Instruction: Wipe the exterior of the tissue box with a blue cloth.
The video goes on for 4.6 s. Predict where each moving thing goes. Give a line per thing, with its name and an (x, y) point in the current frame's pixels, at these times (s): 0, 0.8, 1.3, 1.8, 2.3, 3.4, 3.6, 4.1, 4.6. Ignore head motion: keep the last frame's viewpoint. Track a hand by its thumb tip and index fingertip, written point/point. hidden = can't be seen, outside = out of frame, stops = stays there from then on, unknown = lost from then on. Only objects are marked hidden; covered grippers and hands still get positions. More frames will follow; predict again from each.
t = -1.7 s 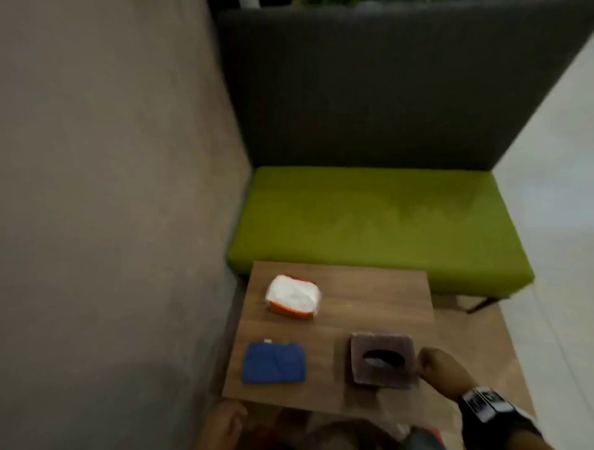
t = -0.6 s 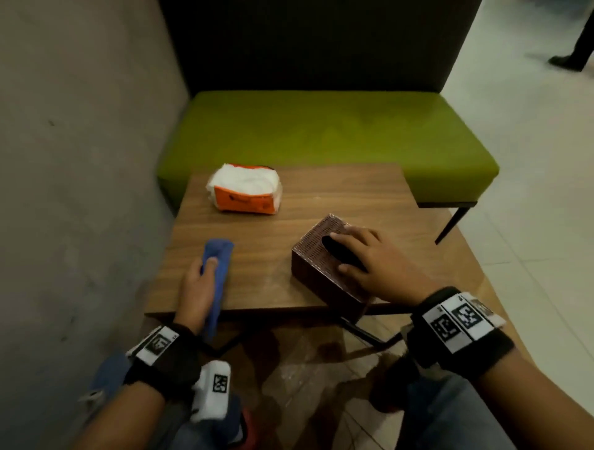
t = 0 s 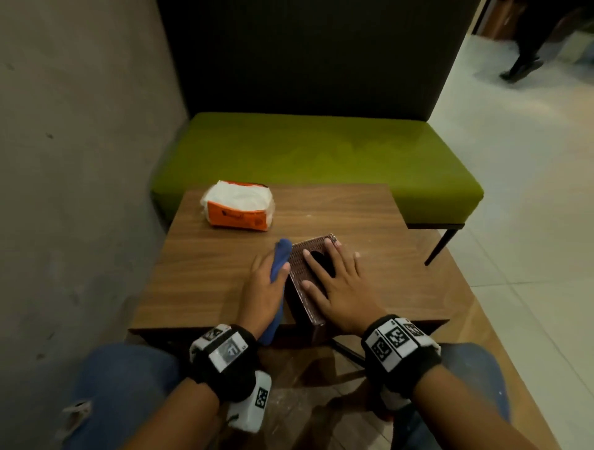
blue cloth: (278, 278) (279, 267) (291, 286) (295, 314) (296, 322) (288, 310) (270, 281) (269, 282) (255, 279)
brown woven tissue box: (316, 281) (316, 276) (313, 273) (313, 270) (314, 269) (320, 281) (323, 284) (322, 282) (314, 291)
left hand: (286, 261)/(282, 244) (284, 257)/(285, 248) (293, 295)/(290, 268) (297, 323)/(298, 292) (293, 340)/(301, 310) (284, 327)/(295, 296) (272, 288)/(275, 261) (272, 275)/(275, 251) (268, 272)/(268, 262)
right hand: (307, 281)/(304, 249) (308, 270)/(303, 246) (310, 269)/(306, 245) (310, 267)/(306, 243) (307, 267)/(305, 244) (314, 285)/(319, 248) (313, 286)/(319, 250) (312, 284)/(319, 248) (311, 295)/(322, 255)

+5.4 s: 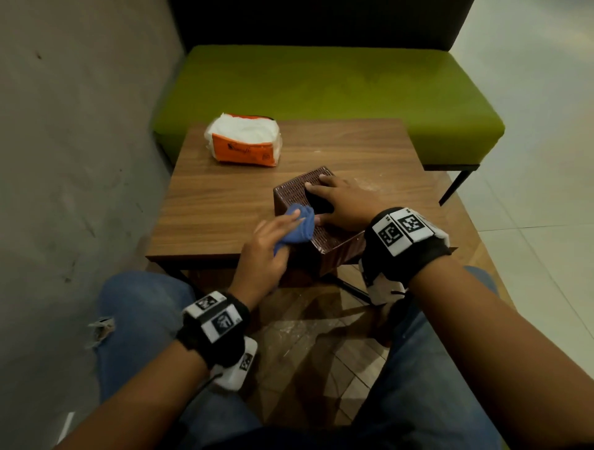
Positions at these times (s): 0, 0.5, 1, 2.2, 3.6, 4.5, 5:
blue cloth: (296, 228) (287, 232) (313, 252) (284, 237) (306, 245) (289, 223) (273, 210)
brown woven tissue box: (317, 216) (318, 216) (317, 210) (320, 204) (320, 205) (318, 204) (319, 216)
left hand: (280, 248)/(300, 216) (271, 247)/(289, 216) (297, 267)/(322, 240) (300, 231)/(294, 230) (298, 263)/(307, 226) (284, 237)/(288, 206) (266, 230)/(274, 197)
right hand: (311, 218)/(307, 180) (309, 216)/(308, 181) (310, 213)/(309, 179) (300, 199)/(325, 176) (309, 206)/(312, 175) (304, 198)/(317, 170) (316, 220)/(314, 183)

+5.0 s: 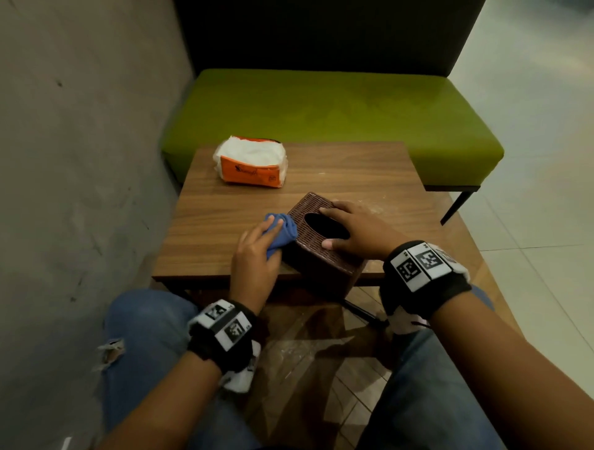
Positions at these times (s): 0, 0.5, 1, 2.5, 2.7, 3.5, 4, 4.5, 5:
blue cloth: (279, 233) (301, 249) (330, 259) (324, 200) (336, 239) (319, 245) (345, 216) (334, 197) (349, 221)
brown woven tissue box: (324, 239) (320, 234) (304, 230) (305, 230) (302, 228) (301, 224) (295, 225) (300, 222) (294, 224)
left hand: (272, 253)/(281, 221) (292, 266)/(303, 233) (336, 273)/(341, 256) (343, 199)/(320, 193) (339, 264)/(344, 224) (326, 257)/(329, 238) (352, 221)/(349, 207) (331, 207)/(338, 189) (343, 231)/(353, 216)
right hand: (322, 243)/(320, 207) (320, 276)/(365, 201) (324, 268)/(370, 217) (317, 263)/(350, 195) (323, 259)/(345, 205) (316, 262)/(343, 204) (312, 262)/(332, 215) (310, 260)/(337, 207) (310, 265)/(332, 211)

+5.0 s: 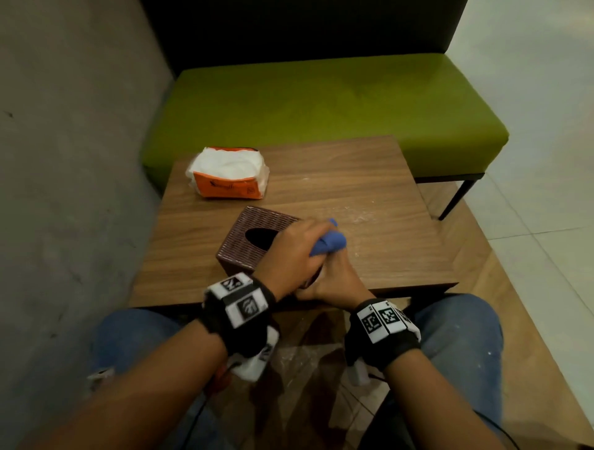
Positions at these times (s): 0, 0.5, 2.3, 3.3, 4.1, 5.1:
blue cloth: (327, 241) (306, 238) (311, 270) (261, 229) (260, 241) (261, 269)
brown woven tissue box: (269, 246) (271, 249) (274, 242) (278, 240) (269, 246) (275, 258)
left hand: (322, 253)/(332, 235) (294, 251)/(310, 228) (306, 294)/(319, 260) (269, 235)/(261, 220) (270, 242)/(277, 237) (286, 248)/(274, 254)
right hand: (288, 291)/(312, 227) (286, 291)/(314, 228) (299, 285)/(318, 241) (288, 281)/(313, 220) (290, 279)/(309, 217) (296, 223)/(299, 225)

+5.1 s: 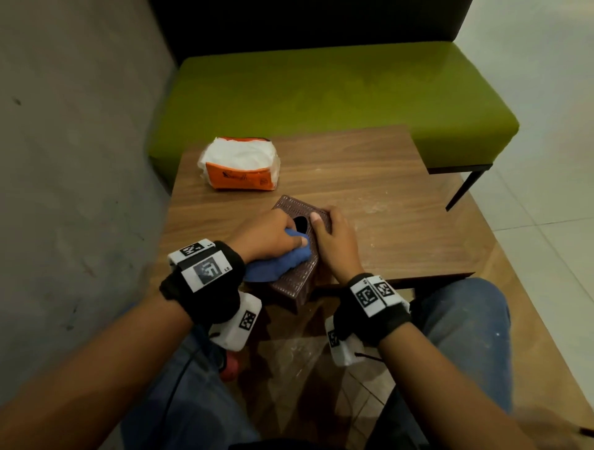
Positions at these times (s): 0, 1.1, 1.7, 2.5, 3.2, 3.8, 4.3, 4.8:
blue cloth: (280, 260) (282, 224) (300, 251) (280, 249) (280, 257) (254, 243) (265, 225) (296, 212)
brown woven tissue box: (292, 249) (300, 240) (296, 229) (294, 244) (279, 237) (284, 246) (290, 241) (299, 240)
left hand: (306, 239)/(293, 245) (286, 189)/(291, 198) (324, 223)/(308, 230) (299, 256)/(302, 251) (311, 257)/(306, 246) (267, 249)/(276, 247) (273, 216)/(265, 215) (307, 204)/(303, 196)
right hand: (313, 214)/(316, 216) (278, 274)/(319, 215) (291, 263)/(325, 205) (289, 275)/(309, 203) (285, 281)/(316, 209) (312, 283)/(307, 207) (310, 280)/(316, 204) (302, 275)/(328, 206)

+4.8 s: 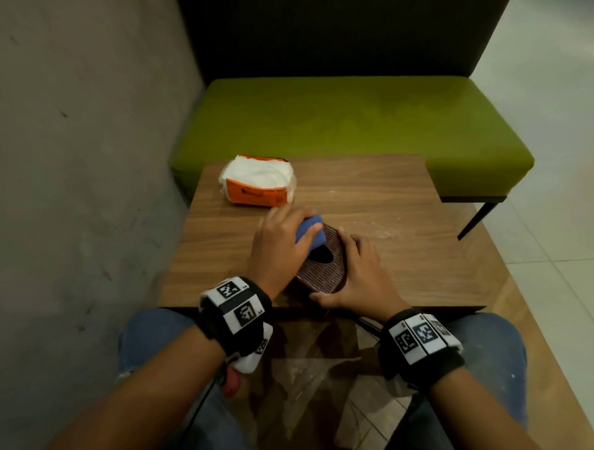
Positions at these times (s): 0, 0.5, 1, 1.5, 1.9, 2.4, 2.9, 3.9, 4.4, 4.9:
blue cloth: (310, 232) (208, 238) (260, 279) (282, 275) (276, 233) (317, 245) (341, 270) (286, 253) (279, 240) (318, 249)
brown woven tissue box: (311, 260) (300, 252) (302, 242) (306, 265) (307, 261) (300, 280) (283, 261) (310, 262) (306, 273) (293, 271)
left hand: (322, 225)/(318, 217) (187, 218)/(207, 222) (295, 265)/(276, 244) (278, 307)/(280, 245) (291, 217)/(255, 185) (323, 245)/(313, 227) (344, 282)/(358, 248) (283, 251)/(296, 221) (279, 231)/(286, 207) (318, 243)/(327, 220)
right hand: (313, 295)/(341, 228) (290, 288)/(344, 222) unknown

